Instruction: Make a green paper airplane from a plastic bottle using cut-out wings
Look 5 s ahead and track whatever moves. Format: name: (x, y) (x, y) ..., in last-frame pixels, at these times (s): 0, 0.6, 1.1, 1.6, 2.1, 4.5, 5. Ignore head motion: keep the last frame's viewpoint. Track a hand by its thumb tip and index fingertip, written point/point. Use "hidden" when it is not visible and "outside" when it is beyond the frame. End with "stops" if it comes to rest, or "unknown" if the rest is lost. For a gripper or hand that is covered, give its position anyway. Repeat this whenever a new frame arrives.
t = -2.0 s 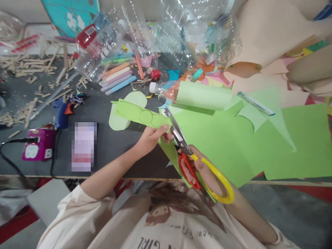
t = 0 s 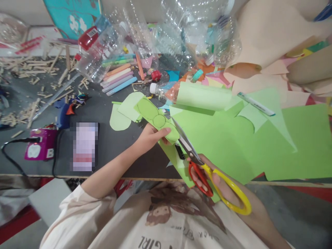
green paper propeller cutout: (159, 121) (161, 122) (161, 122) (163, 122) (164, 121) (170, 128) (170, 130)
left hand: (176, 131)/(172, 137) (175, 134)/(170, 140) (175, 134)/(170, 141) (174, 134)/(172, 139) (175, 133)/(169, 142) (180, 131)/(168, 143) (182, 135)/(174, 145)

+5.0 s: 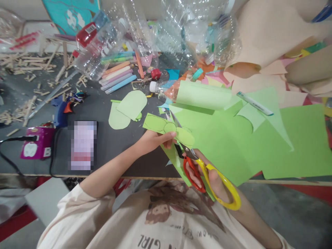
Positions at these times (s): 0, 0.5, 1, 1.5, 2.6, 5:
scissors with red and yellow handles: (196, 159) (199, 160) (203, 161) (204, 161) (207, 164) (196, 159)
left hand: (182, 134)/(173, 144) (181, 133)/(173, 143) (178, 132)/(169, 145) (174, 128)/(166, 138) (168, 123)/(163, 131) (177, 133)/(165, 141)

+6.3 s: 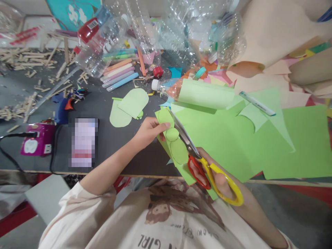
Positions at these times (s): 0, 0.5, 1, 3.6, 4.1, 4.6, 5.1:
scissors with red and yellow handles: (201, 159) (200, 158) (200, 158) (206, 160) (208, 158) (217, 134) (226, 126)
green paper propeller cutout: (173, 134) (174, 135) (172, 136) (163, 143) (164, 139) (160, 114) (171, 123)
left hand: (176, 126)/(167, 134) (178, 127)/(167, 136) (177, 129)/(167, 136) (177, 131)/(169, 140) (177, 130)/(169, 136) (169, 115)/(163, 114) (175, 127)/(169, 119)
right hand: (219, 177)/(187, 158) (214, 173)/(187, 159) (209, 171)/(186, 156) (216, 173)/(190, 158) (214, 172)/(196, 158) (215, 140)/(215, 132) (178, 124)/(180, 115)

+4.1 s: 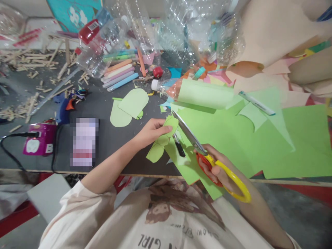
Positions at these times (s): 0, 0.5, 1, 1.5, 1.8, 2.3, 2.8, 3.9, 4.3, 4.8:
scissors with red and yellow handles: (207, 157) (217, 134) (225, 126) (225, 126) (225, 126) (225, 126) (225, 126) (226, 126) (228, 153) (214, 155)
green paper propeller cutout: (163, 139) (159, 114) (171, 123) (168, 117) (163, 118) (163, 114) (167, 112) (150, 115) (147, 118) (150, 124)
left hand: (176, 129)/(169, 136) (169, 115)/(163, 114) (174, 127)/(169, 119) (162, 114)/(156, 106) (160, 107)/(153, 102) (169, 113)/(166, 119) (172, 124)/(166, 102) (168, 115)/(160, 122) (162, 118)/(162, 128) (164, 127)/(157, 140)
right hand: (213, 170)/(196, 157) (214, 140)/(215, 132) (178, 124)/(180, 115) (183, 119)/(188, 120) (175, 131)/(183, 133) (172, 131)/(180, 136) (171, 131)/(178, 139) (229, 131)/(222, 121) (248, 167)/(216, 154) unknown

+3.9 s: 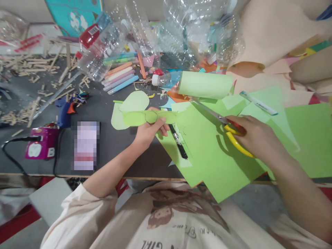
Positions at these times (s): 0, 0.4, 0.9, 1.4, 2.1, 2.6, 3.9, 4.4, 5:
scissors with red and yellow handles: (228, 127) (232, 155) (217, 157) (204, 159) (202, 158) (205, 159) (211, 165) (207, 163) (202, 161)
green paper propeller cutout: (151, 117) (148, 120) (152, 126) (153, 127) (153, 126) (155, 120) (159, 114) (163, 112) (166, 116)
left hand: (169, 117)/(162, 124) (164, 119)/(164, 130) (166, 129)/(158, 142) (171, 129)/(162, 144) (172, 129)/(161, 142) (172, 129)/(164, 140) (175, 126)/(167, 138) (174, 124)/(168, 136) (179, 128)/(172, 138)
right hand: (231, 131)/(224, 122) (253, 169)/(219, 156) unknown

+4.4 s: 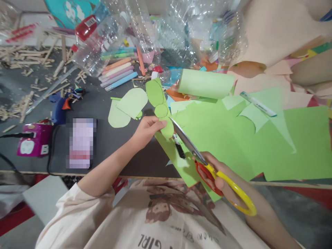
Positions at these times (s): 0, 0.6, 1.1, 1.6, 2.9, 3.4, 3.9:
scissors with red and yellow handles: (205, 165) (201, 163) (200, 162) (201, 163) (196, 160) (194, 158) (194, 157)
green paper propeller cutout: (161, 111) (165, 115) (165, 116) (166, 115) (168, 118) (167, 121) (167, 122)
left hand: (172, 123)/(166, 136) (178, 128)/(170, 138) (178, 129)/(170, 138) (175, 126)/(165, 139) (173, 123)/(163, 135) (178, 127)/(169, 138) (180, 130)/(172, 140)

